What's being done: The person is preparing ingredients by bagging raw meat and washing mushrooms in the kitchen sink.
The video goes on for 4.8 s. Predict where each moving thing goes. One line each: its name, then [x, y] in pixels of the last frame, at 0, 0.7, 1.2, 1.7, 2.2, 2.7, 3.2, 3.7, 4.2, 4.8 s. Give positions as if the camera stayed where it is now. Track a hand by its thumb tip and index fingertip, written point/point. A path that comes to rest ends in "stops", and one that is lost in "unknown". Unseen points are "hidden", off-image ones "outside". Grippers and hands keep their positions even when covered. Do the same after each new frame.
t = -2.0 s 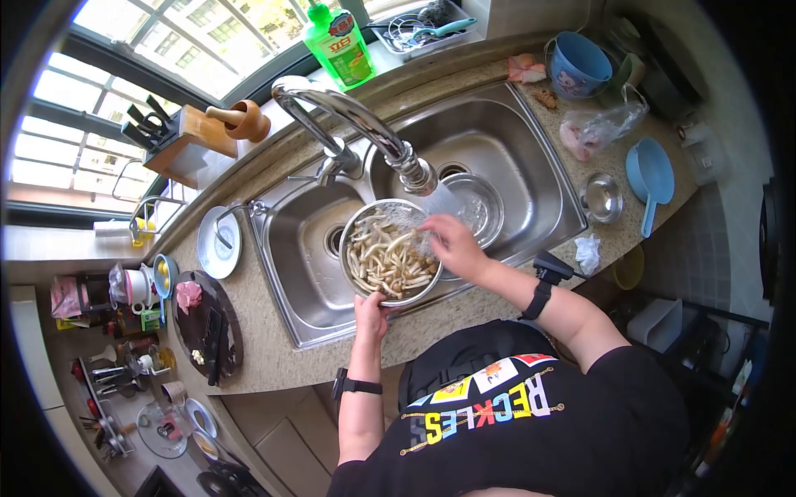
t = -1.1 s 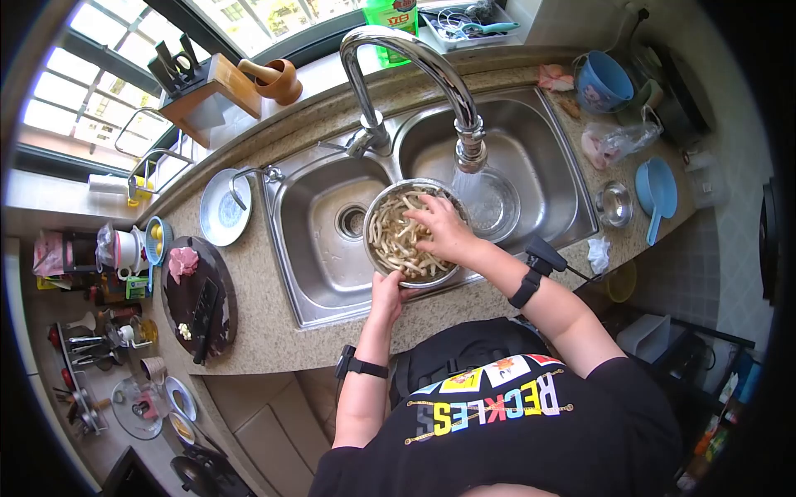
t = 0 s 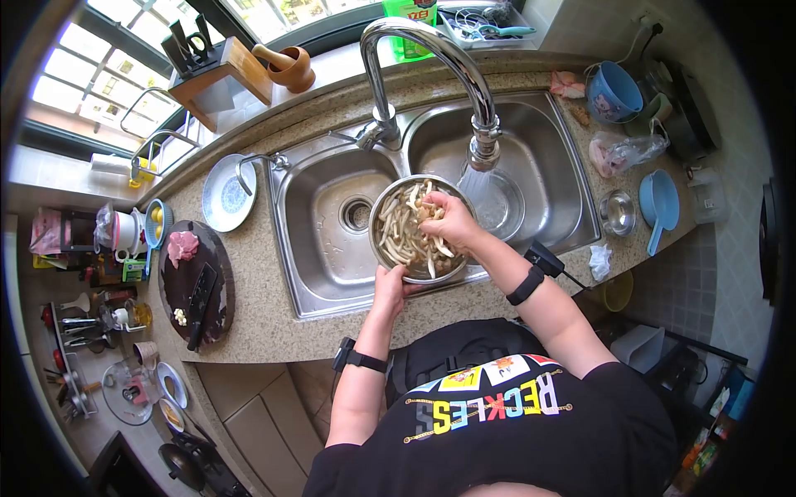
large stainless steel bowl: [422, 229] [422, 225] [428, 222] [419, 224] [405, 237] [403, 239] [410, 232] [417, 230] [424, 227] [425, 225]
handful of white mushrooms: [430, 221] [488, 229] [496, 203] stops
handful of white mushrooms: hidden hidden hidden hidden hidden hidden hidden hidden [415, 245] [425, 216]
left hand: [406, 267]/[409, 253] [406, 265]/[409, 250] [413, 262]/[414, 247] [405, 263]/[408, 248] [388, 266]/[392, 252] [386, 272]/[389, 252] [393, 269]/[394, 251] [401, 268]/[402, 252] [405, 265]/[407, 255] [407, 262]/[410, 253]
right hand: [421, 223]/[418, 206] [483, 214]/[483, 195] [505, 183]/[505, 179] [450, 215]/[446, 192] [292, 184]/[309, 163] [288, 149]/[310, 132] [393, 268]/[381, 216] [426, 246]/[415, 220] [425, 250]/[416, 237] [429, 221]/[424, 203]

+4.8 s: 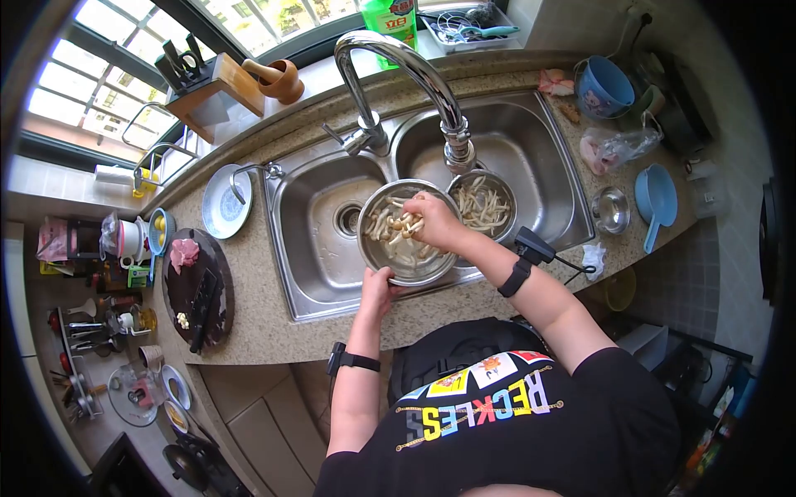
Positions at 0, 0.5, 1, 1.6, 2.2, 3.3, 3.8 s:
handful of white mushrooms: [405, 225] [469, 189] hidden hidden hidden hidden hidden
handful of white mushrooms: hidden [397, 224] [397, 224] [382, 225] [396, 239] [422, 221] [484, 196]
right hand: [410, 229]/[404, 212] [470, 193]/[471, 177] [482, 195]/[484, 184] [372, 232]/[376, 211] [399, 245]/[395, 232] [413, 234]/[413, 223] [476, 198]/[478, 189]

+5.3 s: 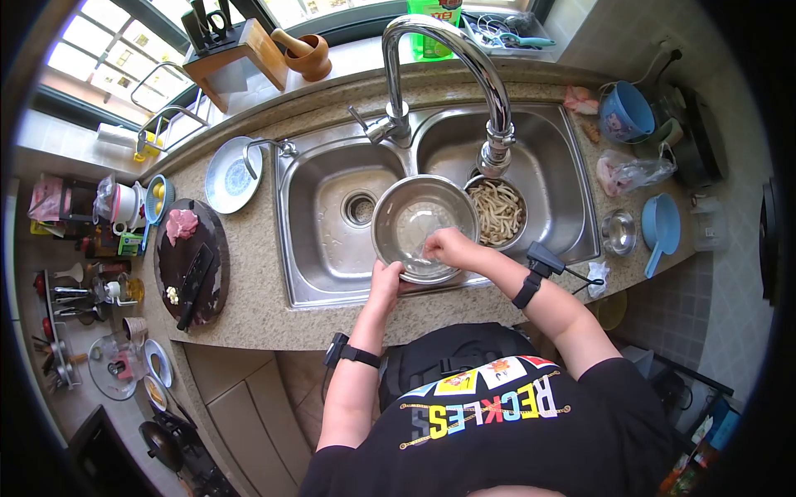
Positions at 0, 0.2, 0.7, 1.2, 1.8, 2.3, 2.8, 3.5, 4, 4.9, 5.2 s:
large stainless steel bowl: [424, 229] [423, 229] [422, 230] [420, 229] [423, 232] [424, 232] [436, 219] [487, 183] [488, 162] [506, 185] [499, 182]
left hand: [403, 264]/[405, 254] [401, 264]/[403, 254] [400, 264]/[401, 252] [397, 265]/[398, 254] [399, 266]/[400, 255] [401, 266]/[404, 253] [412, 254]/[417, 247] [467, 212]/[471, 212] [471, 194]/[479, 194] [475, 207]/[477, 207] [456, 180]/[454, 187]
right hand: [430, 256]/[427, 253] [413, 217]/[409, 214] [382, 207]/[389, 210] [390, 218]/[393, 213] [414, 228]/[415, 224] [408, 241]/[410, 243] [494, 215]/[497, 201] [533, 222]/[526, 219] [530, 214]/[525, 211] [563, 200]/[545, 198] [525, 222]/[515, 209]

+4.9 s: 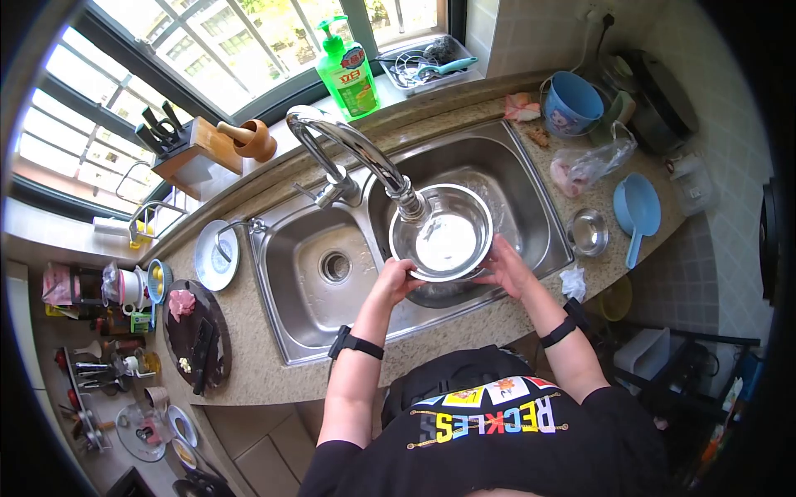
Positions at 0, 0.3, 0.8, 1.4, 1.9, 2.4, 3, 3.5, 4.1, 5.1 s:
large stainless steel bowl: [440, 232] [429, 233] [441, 247] [412, 220] [427, 223] [425, 227] [409, 229] [436, 215] [425, 227] [482, 195]
left hand: [415, 259]/[419, 258] [384, 244]/[389, 248] [302, 189]/[292, 180] [295, 190]/[298, 186] [383, 262]/[383, 255] [390, 251]/[393, 248] [390, 260]/[386, 244] [418, 246]/[418, 242] [301, 189]/[299, 183] [394, 252]/[392, 240]
right hand: [498, 234]/[485, 232] [463, 264]/[454, 253] [474, 269]/[472, 258] [445, 240]/[439, 234] [459, 248]/[453, 238] [451, 247]/[447, 238] [435, 239]/[428, 241] [473, 225]/[466, 227] [463, 238]/[455, 239] [504, 224]/[493, 221]

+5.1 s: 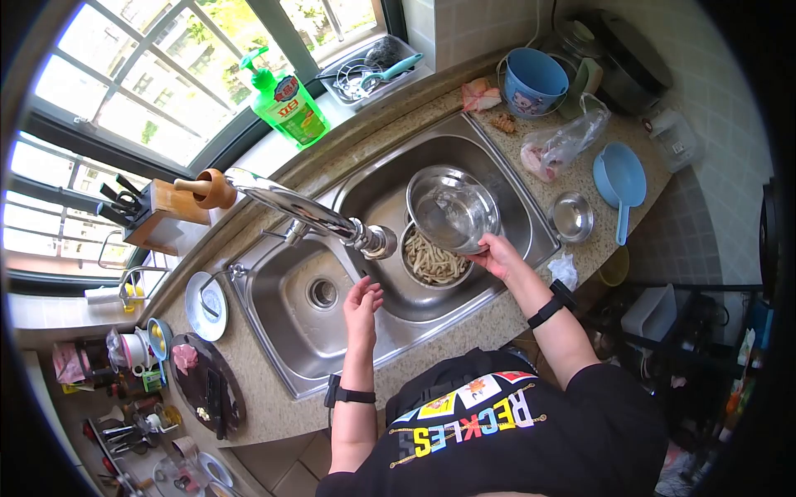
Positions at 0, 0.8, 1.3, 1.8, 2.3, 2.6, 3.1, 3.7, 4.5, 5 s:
large stainless steel bowl: [453, 210] [399, 260] [402, 291] [401, 306] [403, 328] [404, 320] [385, 323] [302, 325] [329, 299] [333, 304]
left hand: [371, 288]/[368, 275] [363, 334]/[361, 320] [367, 338]/[367, 326] [371, 341]/[370, 329] [372, 344]/[370, 331] [374, 344]/[370, 330] [366, 343]/[365, 334] [305, 362]/[280, 348] [325, 329]/[300, 323] [328, 341]/[301, 332]
right hand: [480, 237]/[469, 235] [436, 261]/[439, 252] [441, 288]/[436, 259] [448, 304]/[441, 282] [449, 313]/[438, 299] [447, 309]/[436, 291] [432, 322]/[427, 304] [437, 265]/[444, 248] [433, 241]/[430, 232] [442, 247]/[434, 235]

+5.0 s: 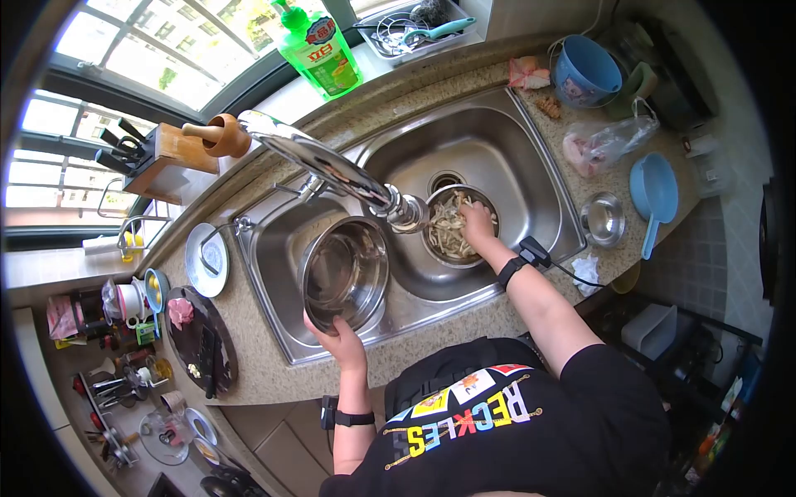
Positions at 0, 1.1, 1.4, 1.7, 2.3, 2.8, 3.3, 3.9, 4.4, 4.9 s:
large stainless steel bowl: [346, 273] [351, 306] [357, 303] [362, 299] [413, 288] [412, 293] [362, 291] [366, 266] [378, 273] [379, 281]
handful of white mushrooms: [458, 216] [464, 219] [466, 215] [467, 212] [438, 274] [420, 294] [371, 291] [376, 265] [387, 273] [390, 282]
handful of white mushrooms: hidden hidden hidden hidden hidden hidden [463, 229] [463, 229] [451, 250] [454, 212]
left hand: [336, 314]/[308, 301] [341, 346]/[313, 330] [347, 342]/[318, 325] [350, 337]/[324, 321] [409, 328]/[410, 314] [405, 338]/[404, 320] [366, 334]/[360, 328] [367, 308]/[360, 297] [376, 317]/[371, 307] [378, 324]/[372, 310]
right hand: [467, 223]/[461, 210] [470, 226]/[463, 217] [471, 224]/[468, 213] [473, 218]/[469, 207] [435, 283]/[435, 270] [444, 277]/[439, 273] [461, 220]/[463, 211] [433, 237]/[440, 218] [450, 247]/[445, 231] [449, 224]/[451, 210]

